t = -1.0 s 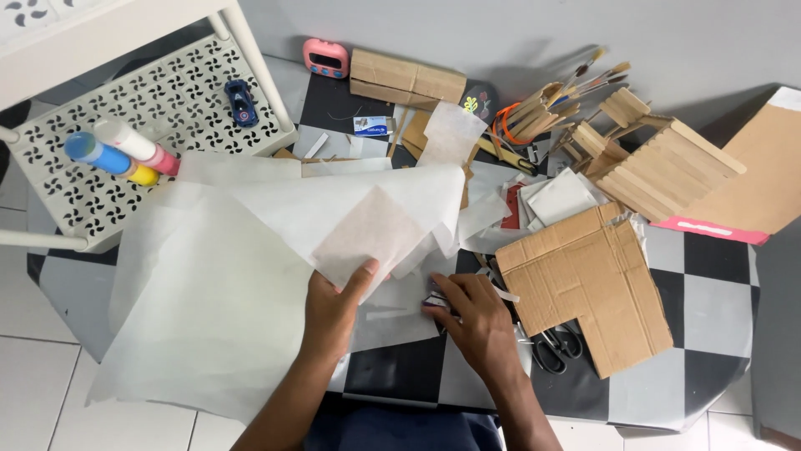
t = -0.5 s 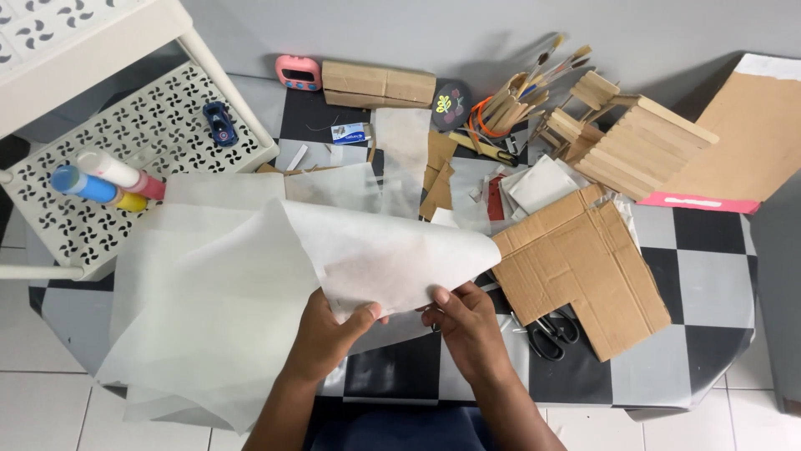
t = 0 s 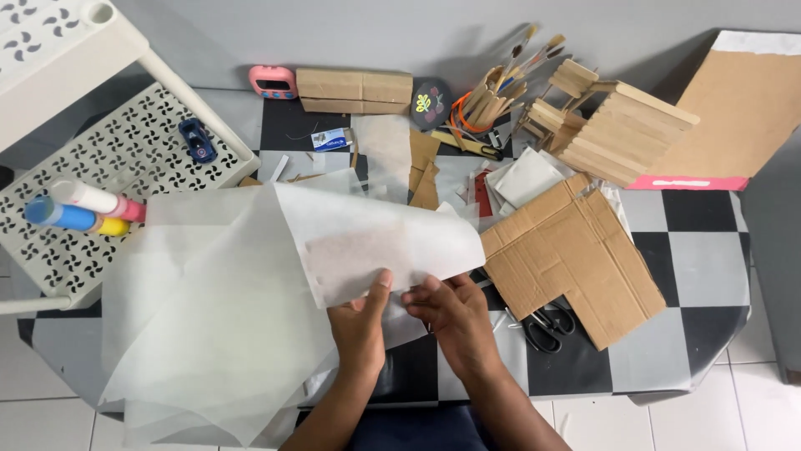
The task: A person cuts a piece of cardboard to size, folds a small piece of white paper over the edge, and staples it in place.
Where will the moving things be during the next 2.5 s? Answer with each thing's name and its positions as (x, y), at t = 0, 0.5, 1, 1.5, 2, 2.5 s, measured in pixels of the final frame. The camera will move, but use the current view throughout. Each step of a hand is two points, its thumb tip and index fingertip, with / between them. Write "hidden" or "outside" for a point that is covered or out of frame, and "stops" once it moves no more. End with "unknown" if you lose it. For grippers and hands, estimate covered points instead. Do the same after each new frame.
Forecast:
white paper sheet with small cardboard piece: (365, 253) (335, 227) (330, 214) (326, 228) (341, 253) (343, 255)
black-handled scissors: (543, 323) (541, 323) (560, 352) (512, 354) (439, 349) (435, 339)
left hand: (384, 275)/(363, 253) (365, 249)/(337, 221) (362, 242)/(339, 216) (363, 254)/(334, 223) (389, 279)/(360, 249) (389, 282)/(363, 256)
right hand: (432, 279)/(424, 277) (543, 335)/(544, 313) (582, 377)/(557, 340) (517, 382)/(496, 354) (439, 397)/(412, 323) (425, 383)/(405, 316)

